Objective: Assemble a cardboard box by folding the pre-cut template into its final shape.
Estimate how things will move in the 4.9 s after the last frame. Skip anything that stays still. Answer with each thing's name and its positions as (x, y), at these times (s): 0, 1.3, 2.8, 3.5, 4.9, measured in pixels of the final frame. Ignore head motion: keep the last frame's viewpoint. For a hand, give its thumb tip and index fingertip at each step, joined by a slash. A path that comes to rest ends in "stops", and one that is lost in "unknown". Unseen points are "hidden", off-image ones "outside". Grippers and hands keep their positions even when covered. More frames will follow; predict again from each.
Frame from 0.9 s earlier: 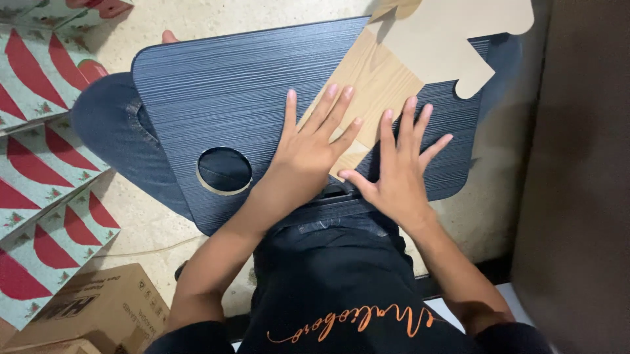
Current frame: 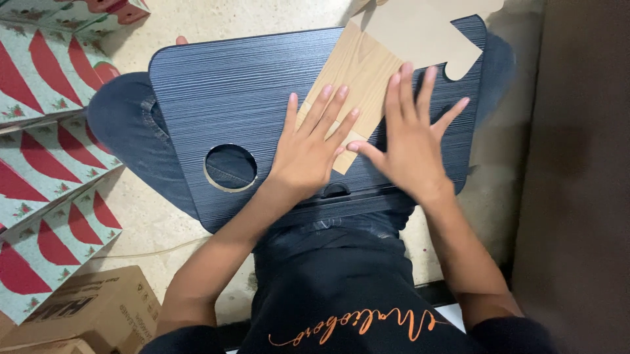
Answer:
wood-grain cardboard box template: (388, 42) (357, 58) (359, 71) (344, 88) (341, 89)
left hand: (344, 147)/(359, 108) (358, 110)/(341, 56) (325, 129)/(381, 101) (340, 139)/(341, 140) (370, 158)/(392, 129)
right hand: (345, 143)/(395, 74) (370, 159)/(418, 119) (373, 127)/(410, 87) (426, 138)/(424, 108) (401, 105)/(409, 93)

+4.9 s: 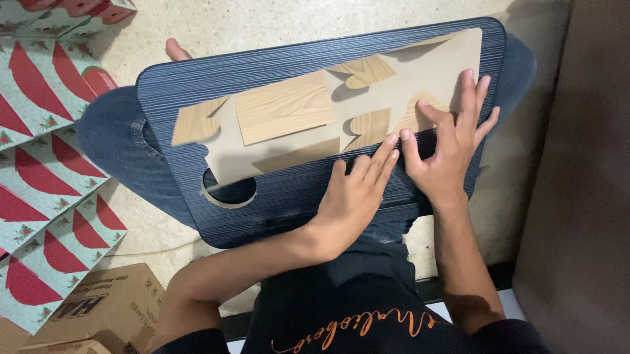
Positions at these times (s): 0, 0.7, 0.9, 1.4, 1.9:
wood-grain cardboard box template: (343, 106) (340, 121) (334, 116) (324, 127) (319, 128)
left hand: (372, 178)/(396, 149) (364, 187)/(384, 155) (360, 189)/(375, 158) (373, 212)/(370, 161) (374, 211)/(371, 164)
right hand: (406, 125)/(415, 112) (437, 139)/(447, 83) (402, 153)/(425, 101) (439, 133)/(474, 94) (434, 128)/(466, 93)

